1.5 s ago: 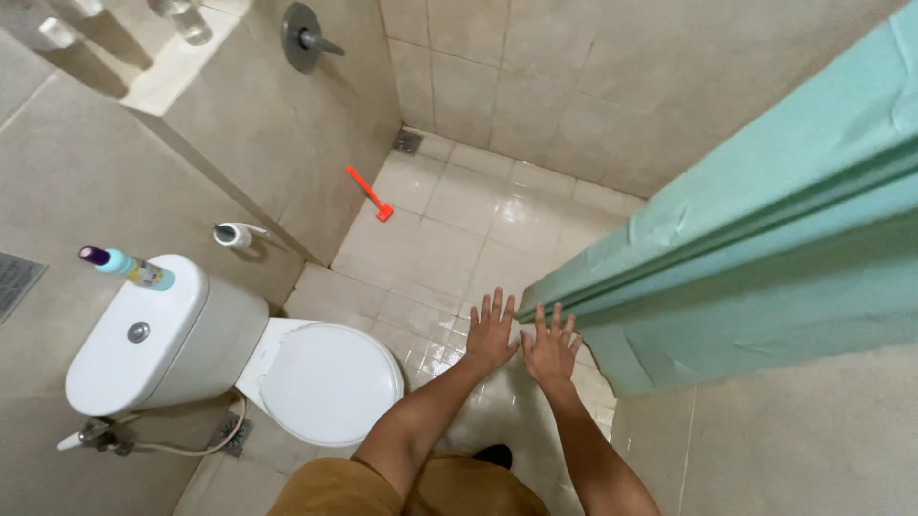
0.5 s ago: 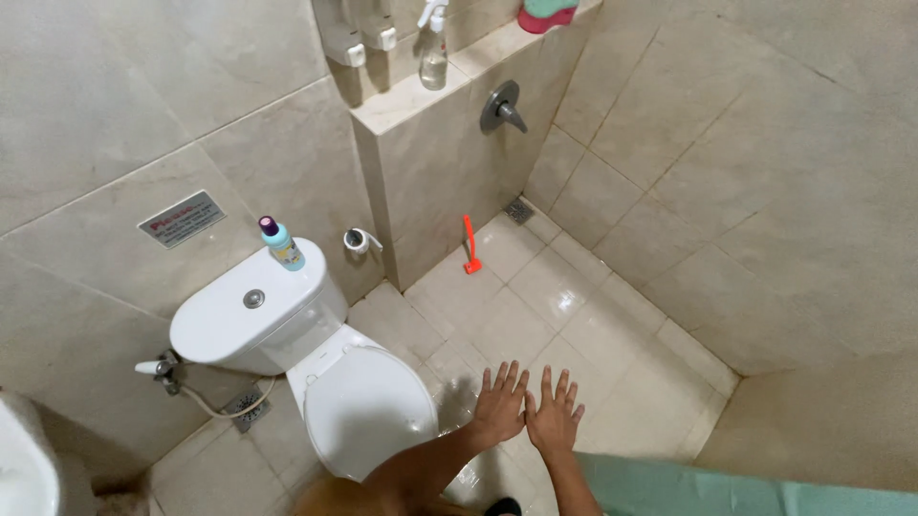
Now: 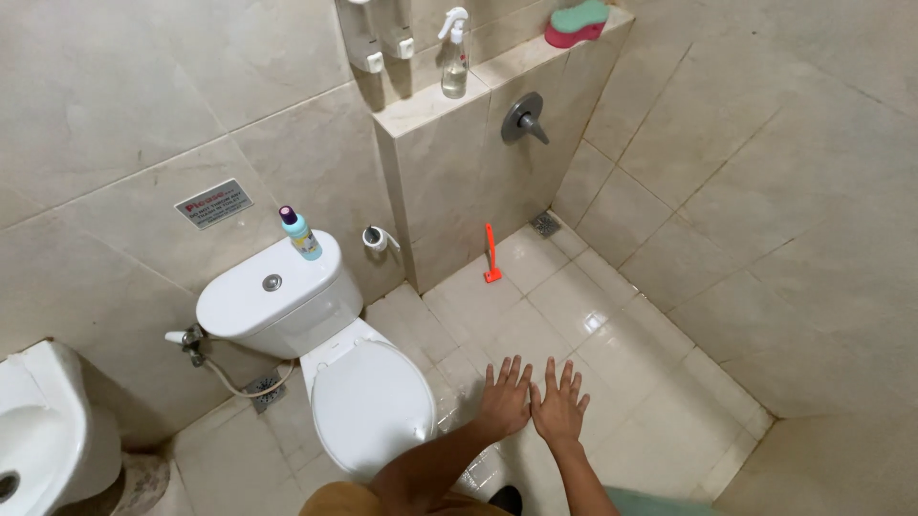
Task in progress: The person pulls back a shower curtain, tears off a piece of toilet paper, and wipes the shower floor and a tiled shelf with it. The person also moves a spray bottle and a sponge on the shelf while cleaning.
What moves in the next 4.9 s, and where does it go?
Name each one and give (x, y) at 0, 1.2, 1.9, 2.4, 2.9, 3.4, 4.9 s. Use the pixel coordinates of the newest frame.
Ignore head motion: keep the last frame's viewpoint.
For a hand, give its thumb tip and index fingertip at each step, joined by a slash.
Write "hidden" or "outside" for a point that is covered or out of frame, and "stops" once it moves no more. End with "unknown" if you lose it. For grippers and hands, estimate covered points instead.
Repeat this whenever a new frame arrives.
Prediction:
piece of white toilet paper: hidden hidden hidden hidden hidden (382, 244) (415, 277)
left hand: (530, 400)/(527, 364) (498, 371)/(483, 333) (416, 284)/(389, 263) (393, 258)/(374, 239) (393, 271)/(376, 254) (391, 268)/(373, 256) (404, 282)/(410, 282)
right hand: (530, 385)/(551, 358) (511, 353)/(525, 322) (424, 271)/(425, 241) (396, 248)/(393, 219) (390, 253)/(387, 233) (383, 241)/(382, 242) (416, 272)/(410, 255)

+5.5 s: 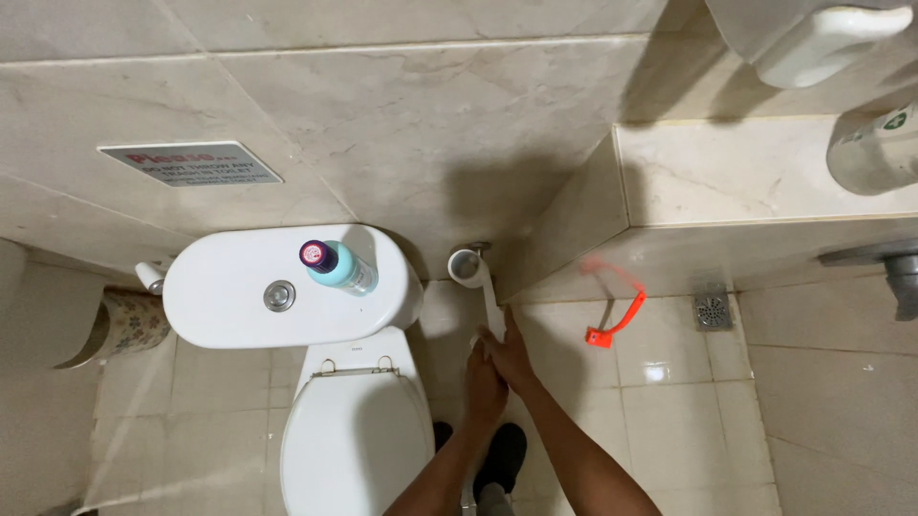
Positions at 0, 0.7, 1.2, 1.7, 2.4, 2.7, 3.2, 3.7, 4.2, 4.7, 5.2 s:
piece of white toilet paper: (492, 330) (495, 346) (497, 381) (499, 343) (498, 374) (505, 371) (507, 374) (497, 360) (494, 356) (490, 356) (501, 369)
small white toilet paper roll: (466, 267) (468, 268) (467, 267) (472, 275) (467, 275) (466, 276) (468, 272) (443, 286) stops
left hand: (503, 361)/(499, 342) (499, 328)/(468, 310) (482, 339)/(477, 312) (506, 373)/(503, 360) (506, 335)/(474, 311) (493, 341)/(496, 347) (492, 356)/(501, 356) (488, 346)/(470, 325) (498, 318)/(490, 333) (494, 315)/(489, 329) (500, 334)/(474, 327)
right hand: (480, 329)/(503, 304) (497, 355)/(494, 346) (504, 365)/(495, 351) (487, 343)/(501, 327) (496, 372)/(501, 355) (504, 374)/(502, 353) (508, 354)/(511, 331) (495, 340)/(496, 339) (497, 338)/(493, 329) (490, 332)/(486, 340) (514, 348)/(504, 349)

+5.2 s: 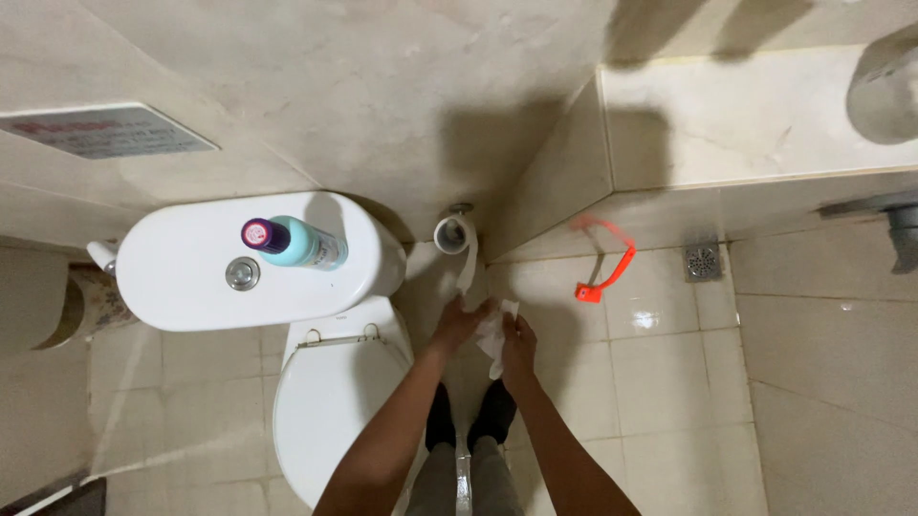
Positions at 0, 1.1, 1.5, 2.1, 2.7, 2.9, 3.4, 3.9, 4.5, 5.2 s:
piece of white toilet paper: (493, 334) (576, 395) (674, 456) outside hidden hidden hidden hidden hidden hidden
left hand: (492, 299)/(465, 292) (570, 366)/(561, 357) (660, 414)/(678, 410) outside/(714, 496) outside outside outside outside outside outside
right hand: (506, 312)/(496, 314) (568, 403)/(585, 374) (685, 502)/(704, 472) outside/(653, 507) outside outside outside outside outside outside

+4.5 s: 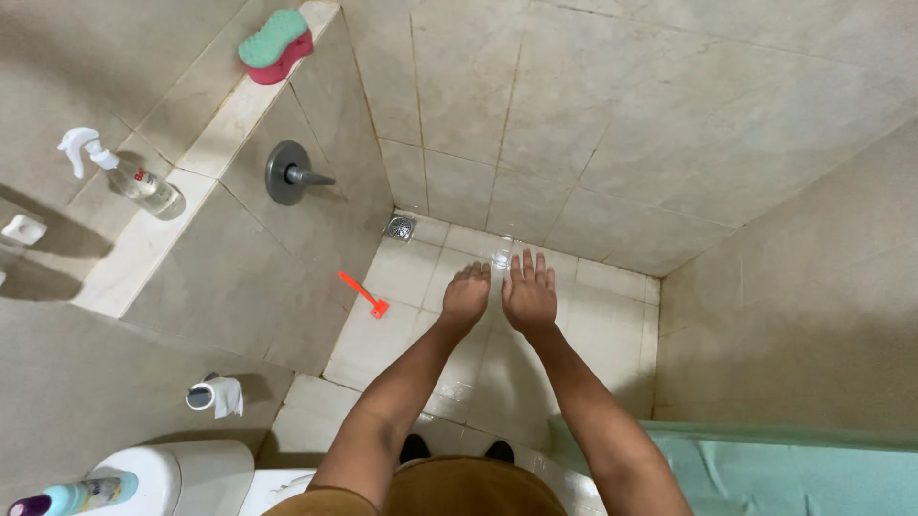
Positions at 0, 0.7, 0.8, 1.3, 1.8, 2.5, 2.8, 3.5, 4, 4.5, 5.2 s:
left hand: (481, 283)/(484, 265) (486, 289)/(484, 261) (484, 289)/(482, 262) (464, 284)/(461, 256) (428, 264)/(423, 237) (397, 185)/(385, 163) (353, 149)/(333, 125) (293, 97)/(267, 65) (272, 104)/(248, 103) (274, 110)/(246, 111) (281, 112)/(245, 113)
right hand: (505, 280)/(516, 256) (503, 293)/(517, 265) (501, 292)/(514, 266) (487, 284)/(502, 256) (459, 254)/(470, 228) (411, 170)/(408, 147) (360, 135)/(351, 116) (298, 107)/(293, 109) (273, 80)/(264, 75) (274, 89)/(267, 92) (289, 89)/(268, 88)

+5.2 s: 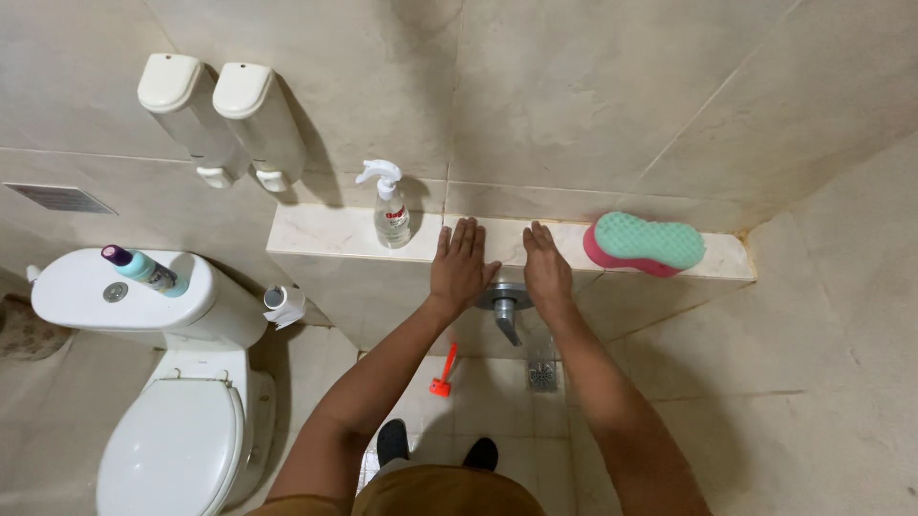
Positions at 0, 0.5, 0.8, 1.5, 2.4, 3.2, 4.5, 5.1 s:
piece of white toilet paper: hidden hidden hidden (521, 239) (540, 237) (531, 236) (546, 242) (523, 236)
left hand: (498, 262)/(478, 225) (495, 264)/(475, 224) (499, 264)/(477, 224) (500, 268)/(476, 229) (510, 275)/(486, 235) (511, 281)/(486, 239) (512, 289)/(488, 248) (512, 286)/(488, 247)
right hand: (537, 253)/(528, 229) (510, 251)/(502, 226) (530, 258)/(521, 233) (533, 268)/(521, 242) (546, 263)/(540, 238) (540, 257)/(533, 234) (559, 265)/(553, 249) (533, 258)/(525, 239)

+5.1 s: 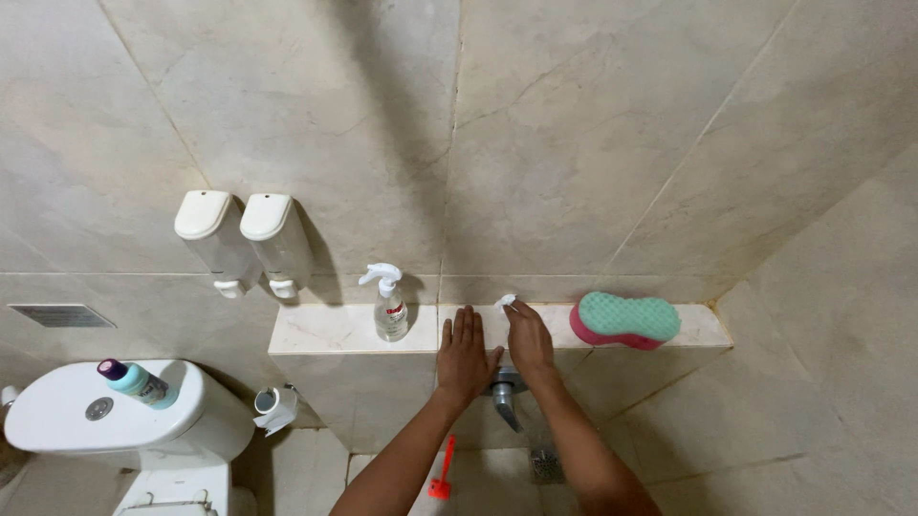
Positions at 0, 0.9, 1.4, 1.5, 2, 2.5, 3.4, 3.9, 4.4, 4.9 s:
piece of white toilet paper: (506, 301) (510, 326) (501, 326) (500, 322) (520, 315) (517, 320) hidden hidden hidden hidden
left hand: (501, 348)/(475, 313) (497, 331)/(495, 332) (499, 335)/(501, 315) (497, 331)/(496, 316) (494, 341)/(486, 316) stops
right hand: (517, 321)/(508, 303) (518, 335)/(515, 321) (506, 335)/(501, 313) (505, 334)/(499, 315) (531, 323)/(525, 311) (527, 331)/(518, 320) (516, 331)/(508, 313) (504, 335)/(506, 316) (524, 330)/(526, 313) (542, 340)/(532, 322)

